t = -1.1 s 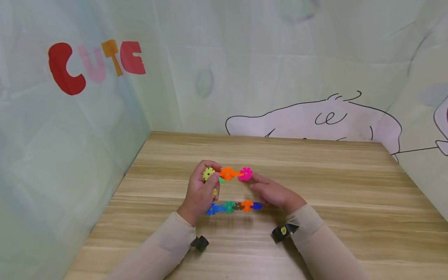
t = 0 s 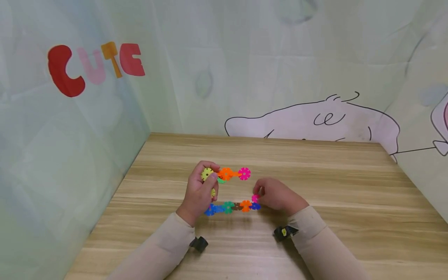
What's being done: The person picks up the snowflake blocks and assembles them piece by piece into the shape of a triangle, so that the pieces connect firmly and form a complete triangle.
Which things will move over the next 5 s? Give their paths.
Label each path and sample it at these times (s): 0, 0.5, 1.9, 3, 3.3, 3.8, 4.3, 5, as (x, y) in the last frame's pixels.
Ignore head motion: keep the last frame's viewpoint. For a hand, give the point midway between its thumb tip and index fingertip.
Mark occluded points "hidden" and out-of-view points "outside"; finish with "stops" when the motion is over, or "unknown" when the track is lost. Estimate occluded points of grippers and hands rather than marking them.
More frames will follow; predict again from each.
pink snowflake block: (255, 198) (257, 198) (254, 177) (247, 171) stops
light green snowflake block: (221, 182) (221, 182) (221, 182) (221, 182) (221, 182) (227, 184) (237, 184) (261, 170)
left hand: (211, 171) (210, 170) (213, 173) (204, 166) stops
right hand: (249, 196) (248, 196) (243, 176) (226, 176) (218, 177) (220, 184) (230, 186) (251, 169)

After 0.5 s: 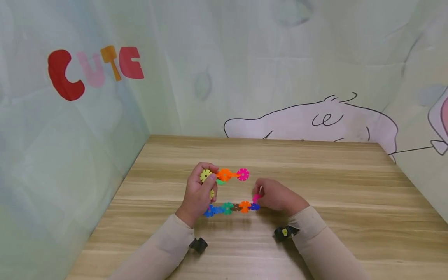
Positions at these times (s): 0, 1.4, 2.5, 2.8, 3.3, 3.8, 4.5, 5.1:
pink snowflake block: (256, 198) (252, 177) (246, 172) (245, 170) (246, 171) (247, 171) (246, 170) (250, 172)
light green snowflake block: (221, 183) (221, 183) (221, 183) (221, 183) (226, 185) (236, 185) (259, 171) (262, 171)
left hand: (209, 171) (212, 175) (203, 168) (201, 167) (202, 167) (202, 167) (201, 166) (206, 169)
right hand: (248, 197) (241, 177) (225, 177) (218, 178) (220, 186) (230, 187) (250, 170) (251, 171)

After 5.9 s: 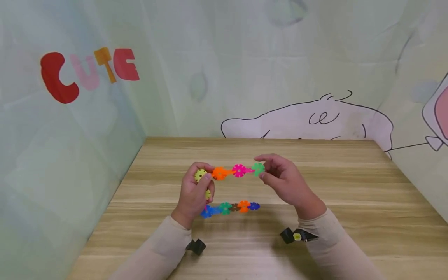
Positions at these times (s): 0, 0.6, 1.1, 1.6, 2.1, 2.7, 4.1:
multicolored snowflake block assembly: (220, 173) (212, 166) (225, 171) (228, 174) (229, 176) (225, 171) (238, 187)
pink snowflake block: (239, 170) (231, 161) (244, 164) (246, 165) (247, 167) (241, 159) (243, 174)
pink snowflake block: (249, 170) (241, 160) (254, 162) (256, 162) (257, 164) (249, 155) (246, 167)
light green snowflake block: (258, 169) (250, 158) (262, 158) (264, 158) (265, 159) (257, 150) (249, 163)
left hand: (204, 171) (195, 165) (210, 171) (215, 175) (216, 177) (213, 170) (228, 193)
right hand: (248, 167) (242, 176) (249, 160) (251, 159) (252, 159) (250, 158) (253, 194)

